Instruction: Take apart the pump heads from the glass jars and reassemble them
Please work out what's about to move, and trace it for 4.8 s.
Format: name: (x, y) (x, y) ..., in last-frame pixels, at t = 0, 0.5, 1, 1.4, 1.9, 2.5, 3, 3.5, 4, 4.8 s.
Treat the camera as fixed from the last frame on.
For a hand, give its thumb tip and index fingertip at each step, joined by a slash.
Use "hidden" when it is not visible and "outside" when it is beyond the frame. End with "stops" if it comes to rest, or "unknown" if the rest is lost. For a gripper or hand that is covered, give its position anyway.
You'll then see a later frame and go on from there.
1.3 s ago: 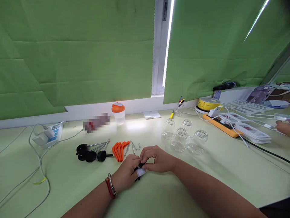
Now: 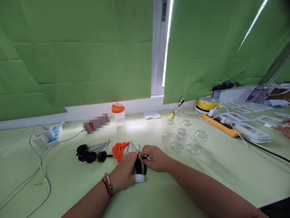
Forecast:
black pump head with metal rod: (102, 156) (102, 156) (102, 156) (102, 156) (102, 156) (102, 156) (105, 157) (108, 158) (111, 159) (105, 145)
black plastic spout tube: (133, 173) (132, 172) (132, 173) (132, 172) (136, 170) (132, 166) (144, 156) (147, 140) (149, 144) (148, 143)
black plastic spout tube: (138, 167) (136, 168) (137, 169) (137, 169) (140, 169) hidden hidden hidden hidden (151, 142)
black plastic spout tube: (140, 167) (141, 171) (141, 171) (142, 170) (144, 169) hidden hidden hidden hidden (155, 142)
black plastic spout tube: (145, 168) (145, 170) (145, 170) (145, 168) (147, 168) (145, 159) hidden hidden hidden (157, 141)
left hand: (144, 180)/(143, 154) (142, 184)/(142, 153) (137, 183)/(140, 150) (124, 175)/(139, 156) (131, 167)/(142, 157) (123, 155)/(130, 148) (106, 147)/(108, 145) (109, 150)/(107, 151) (109, 151)/(107, 154) (107, 145)/(105, 139)
right hand: (144, 161)/(141, 160) (141, 164)/(136, 165) (141, 164)/(136, 161) (142, 161)/(140, 158) (141, 159)/(140, 157) (134, 194)/(129, 169) (147, 175)/(141, 158) (148, 152)/(144, 142) (149, 152)/(146, 138) (122, 153)/(124, 155)

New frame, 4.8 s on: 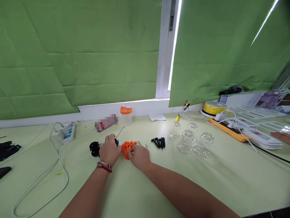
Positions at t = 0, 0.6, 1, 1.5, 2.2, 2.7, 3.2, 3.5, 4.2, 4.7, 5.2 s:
black pump head with metal rod: (116, 142) (117, 143) (119, 143) (132, 150) (134, 151) (135, 151) (137, 152) (139, 153) (141, 156) (142, 158) (144, 161)
orange trigger lever: (132, 145) (131, 147) (137, 145) (159, 145) (159, 145) (159, 144) (157, 147) (155, 149) (155, 152) (154, 155) (152, 157)
left hand: (117, 142)/(115, 137) (117, 145)/(117, 138) (118, 147)/(120, 138) (137, 152)/(137, 148) (141, 154)/(139, 148) (142, 153)/(141, 149) (146, 157)/(141, 149) (148, 160)/(143, 150) (149, 163)/(145, 153) (151, 165)/(146, 155) (152, 171)/(150, 154)
right hand: (130, 151)/(132, 153) (133, 153)/(134, 156) (139, 146)/(140, 152) (161, 149)/(159, 152) (161, 150)/(160, 152) (161, 149)/(160, 152) (160, 151)/(161, 153) (160, 153)/(160, 155) (159, 155)/(158, 157) (157, 157)/(158, 159) (158, 159)/(157, 160)

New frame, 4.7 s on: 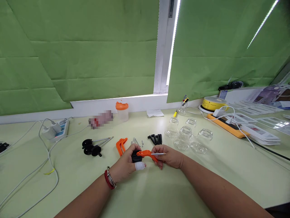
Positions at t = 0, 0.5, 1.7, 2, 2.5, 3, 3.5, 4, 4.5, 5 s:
black pump head with metal rod: (136, 157) (138, 160) (125, 146) (125, 147) (126, 147) (127, 149) (136, 161) (143, 167) (140, 167) (137, 162)
orange trigger lever: (148, 154) (146, 157) (130, 140) (130, 140) (131, 141) (132, 142) (147, 157) (146, 160) (138, 163) (134, 157)
thin metal pin: hidden hidden hidden hidden (131, 151) (133, 164) (137, 168) (142, 155) hidden hidden
left hand: (146, 165)/(141, 154) (147, 171)/(146, 152) (124, 137)/(126, 136) (124, 137)/(126, 135) (125, 138)/(126, 136) (126, 139)/(129, 138) (137, 147)/(142, 153) (142, 152)/(148, 158) (142, 152)/(143, 156) (137, 145)/(141, 150)
right hand: (153, 155)/(154, 156) (153, 157)/(153, 158) (142, 160)/(136, 149) (142, 162)/(135, 153) (139, 161)/(128, 154) (138, 180)/(136, 183) (143, 157)/(140, 157) (146, 148)/(144, 149) (142, 160)/(136, 162) (139, 166)/(132, 158)

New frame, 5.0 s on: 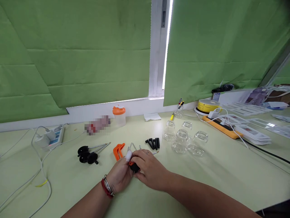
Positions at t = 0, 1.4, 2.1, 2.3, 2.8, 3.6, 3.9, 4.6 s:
black pump head with metal rod: (135, 168) (130, 158) (122, 151) (122, 151) (123, 152) (125, 154) (126, 155) (129, 145)
orange trigger lever: (131, 163) (134, 148) (125, 143) (126, 144) (126, 145) (128, 144) (129, 145) (127, 142)
black plastic spout tube: (149, 144) (148, 143) (141, 155) (141, 155) (140, 156) (141, 157) (141, 158) (137, 159)
left hand: (135, 151)/(139, 156) (132, 148)/(132, 150) (132, 153)/(126, 145) (131, 154)/(127, 145) (133, 156)/(127, 146) (135, 158)/(129, 145) (135, 159)/(129, 144) (141, 166)/(127, 137)
right hand: (137, 172)/(129, 164) (150, 146)/(150, 146) (144, 155)/(144, 156) (143, 156)/(143, 156) (143, 157)/(142, 158) (144, 159)/(138, 161) (144, 161)/(135, 157) (139, 161)/(132, 154)

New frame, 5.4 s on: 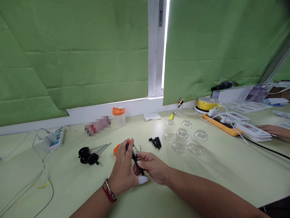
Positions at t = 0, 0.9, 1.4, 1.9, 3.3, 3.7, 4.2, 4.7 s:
black pump head with metal rod: (128, 147) (132, 149) (133, 151) (133, 154) (138, 174) (138, 174) stops
orange trigger lever: (129, 142) hidden hidden hidden (127, 183) stops
small metal screw: hidden hidden hidden hidden (145, 155) (142, 152) (139, 163) hidden
left hand: (142, 174)/(133, 139) (143, 173)/(135, 142) (144, 172)/(136, 144) (144, 175)/(136, 148) (137, 164)/(142, 164) (137, 163)/(142, 163) (138, 165)/(141, 166) (139, 167)/(141, 168)
right hand: (138, 163)/(133, 161) (138, 162)/(131, 160) (137, 162)/(132, 160) (139, 163)/(132, 163) (147, 157)/(146, 159) (143, 154)/(142, 153) (141, 166)/(139, 165) (139, 171)/(138, 171)

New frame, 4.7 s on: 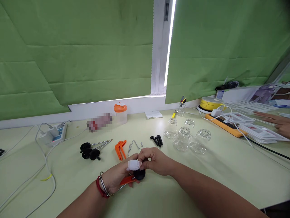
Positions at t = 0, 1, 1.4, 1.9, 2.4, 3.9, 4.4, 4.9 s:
right hand: (140, 169)/(139, 168) (141, 172)/(140, 166) (140, 173)/(140, 167) (140, 173)/(141, 165) stops

